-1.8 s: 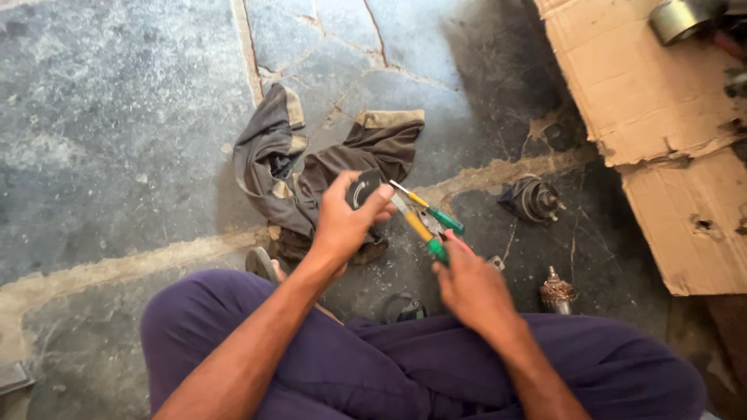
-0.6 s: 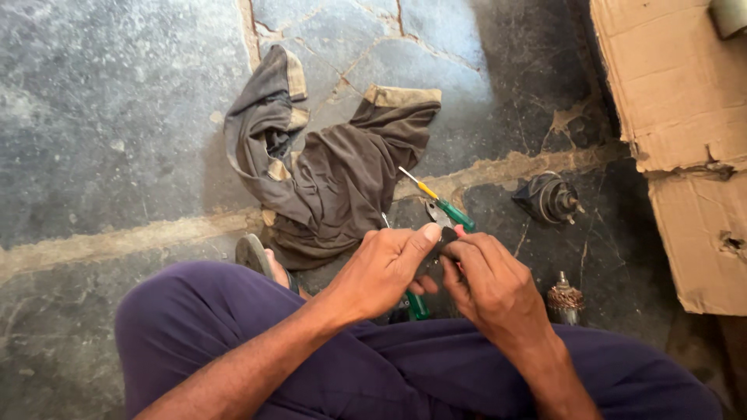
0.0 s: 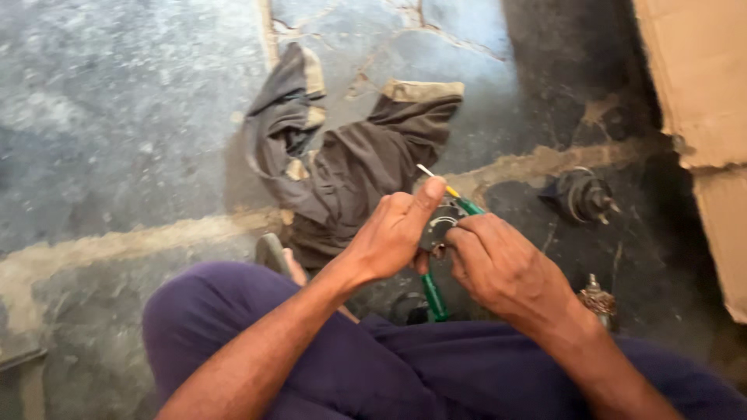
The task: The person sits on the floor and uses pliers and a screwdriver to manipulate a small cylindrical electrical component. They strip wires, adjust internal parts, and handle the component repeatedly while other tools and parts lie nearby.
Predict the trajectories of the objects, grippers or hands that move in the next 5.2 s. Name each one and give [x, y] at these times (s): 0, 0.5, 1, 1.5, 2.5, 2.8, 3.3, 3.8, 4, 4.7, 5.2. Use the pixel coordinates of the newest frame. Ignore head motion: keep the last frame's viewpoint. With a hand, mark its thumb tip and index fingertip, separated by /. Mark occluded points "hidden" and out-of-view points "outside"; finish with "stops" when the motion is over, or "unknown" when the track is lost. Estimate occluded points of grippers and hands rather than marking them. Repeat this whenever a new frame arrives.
left hand: [433, 184]/[437, 247] [409, 175]/[436, 231] [431, 203]/[420, 224] [403, 175]/[437, 236] [409, 184]/[434, 247] [401, 184]/[443, 239] [407, 185]/[436, 244] [414, 191]/[434, 247] [405, 185]/[437, 244] stops

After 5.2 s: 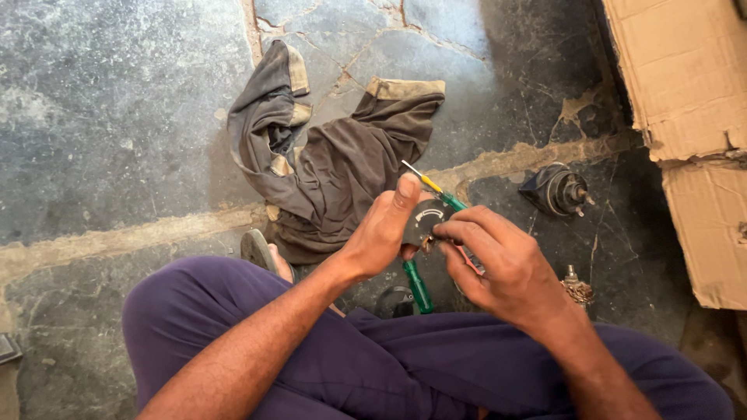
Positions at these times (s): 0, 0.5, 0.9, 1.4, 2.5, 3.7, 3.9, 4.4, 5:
black disc-shaped electrical component with brass fitting: [426, 223] [429, 225] [428, 223] [429, 224] [426, 215] [419, 197] [424, 198] [434, 202] [401, 189]
left hand: [405, 177]/[431, 235] [412, 181]/[430, 235] [406, 180]/[434, 236] [411, 179]/[430, 237] [395, 166]/[435, 228] [395, 168]/[446, 194] [398, 173]/[447, 196] [410, 184]/[437, 183] [386, 156]/[426, 164]
right hand: [446, 249]/[443, 229] [446, 248]/[444, 234] [443, 243]/[446, 225] [447, 248]/[445, 230] [458, 232]/[463, 220] [431, 226]/[429, 210] [431, 226]/[428, 210] [433, 236]/[433, 217] [437, 226]/[446, 217]

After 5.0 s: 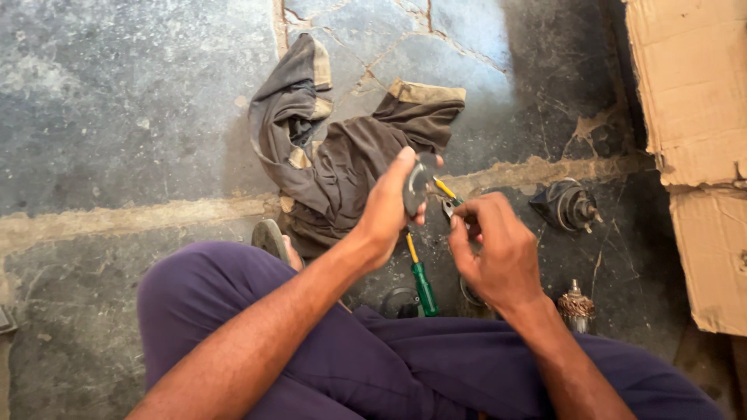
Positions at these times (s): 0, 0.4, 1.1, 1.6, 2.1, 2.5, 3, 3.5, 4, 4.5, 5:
black disc-shaped electrical component with brass fitting: [417, 188] [401, 176] [389, 172] [389, 171] [395, 171] [403, 174] [404, 180] [400, 183] [401, 186] [372, 169] [415, 202]
large screwdriver with green handle and yellow shaft: [416, 262] [418, 258] [447, 224] [443, 227] [442, 228] [452, 234] [457, 238] [448, 240] [446, 232] [449, 240] [416, 268]
left hand: [406, 154]/[442, 165] [381, 156]/[424, 144] [372, 135]/[404, 155] [374, 138]/[403, 154] [383, 143]/[410, 161] [392, 153]/[416, 170] [391, 157]/[414, 176] [390, 159]/[411, 178] [393, 162]/[412, 182] [348, 130]/[381, 150] [404, 165]/[431, 177]
right hand: [450, 226]/[460, 218] [422, 282]/[439, 260] [455, 254]/[453, 209] [452, 254]/[451, 213] [448, 257]/[447, 216] [461, 258]/[456, 224] [480, 245]/[454, 231] [453, 257]/[443, 231] [451, 264]/[445, 231] [450, 268]/[460, 248] [465, 230]/[468, 219]

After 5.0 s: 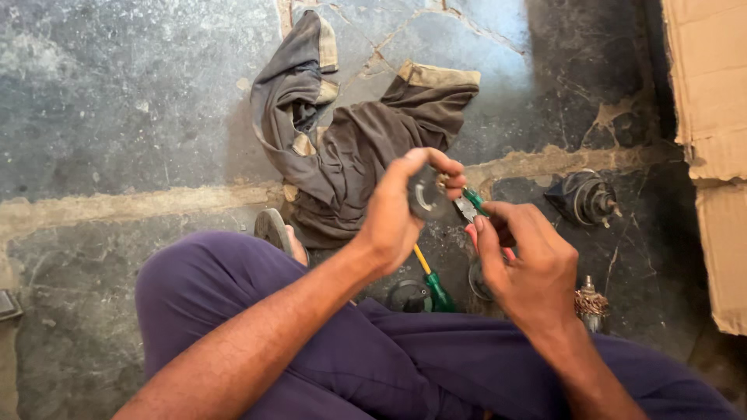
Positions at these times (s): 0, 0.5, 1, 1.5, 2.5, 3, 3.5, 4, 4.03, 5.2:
black disc-shaped electrical component with brass fitting: [427, 192] [464, 221] [472, 221] [455, 218] [463, 193] [468, 195] [475, 196] [473, 202] [473, 202] [484, 189]
left hand: [416, 154]/[445, 167] [458, 204]/[470, 210] [462, 207]/[473, 214] [454, 198]/[484, 188] [464, 181]/[473, 175] [452, 169]/[468, 178] [480, 198]/[481, 184] [479, 201]/[482, 189] [479, 200]/[482, 190] [466, 178]/[478, 170]
right hand: [479, 223]/[483, 212] [469, 217]/[466, 212] [469, 218]/[469, 216] [464, 224]/[472, 221] [453, 224]/[457, 190] [473, 214]/[495, 181] [482, 215]/[482, 212] [478, 219]/[479, 218] [477, 219]/[480, 218] [493, 204]/[496, 195]

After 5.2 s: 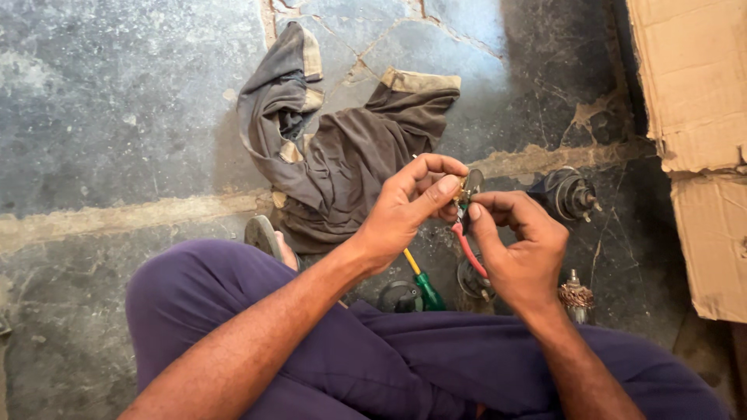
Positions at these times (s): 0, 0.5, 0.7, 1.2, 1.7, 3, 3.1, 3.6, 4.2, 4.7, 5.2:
black disc-shaped electrical component with brass fitting: [468, 192] [468, 201] [469, 204] [468, 210] [464, 210] [463, 209] [463, 207] [462, 210] [467, 208] [463, 215] [467, 206]
left hand: [450, 182]/[462, 174] [460, 199]/[471, 181] [467, 210]/[477, 189] [462, 201]/[475, 187] [453, 185]/[470, 175] [457, 193]/[471, 179] [454, 191]/[468, 177] [462, 202]/[472, 181] stops
right hand: [477, 207]/[480, 198] [478, 211]/[478, 205] [480, 211]/[476, 213] [469, 218]/[474, 216] [474, 216]/[479, 202] [466, 215]/[472, 207] [467, 212]/[472, 204] [474, 213]/[468, 213] [470, 218]/[472, 221] [480, 215]/[472, 211] [476, 216]/[474, 213]

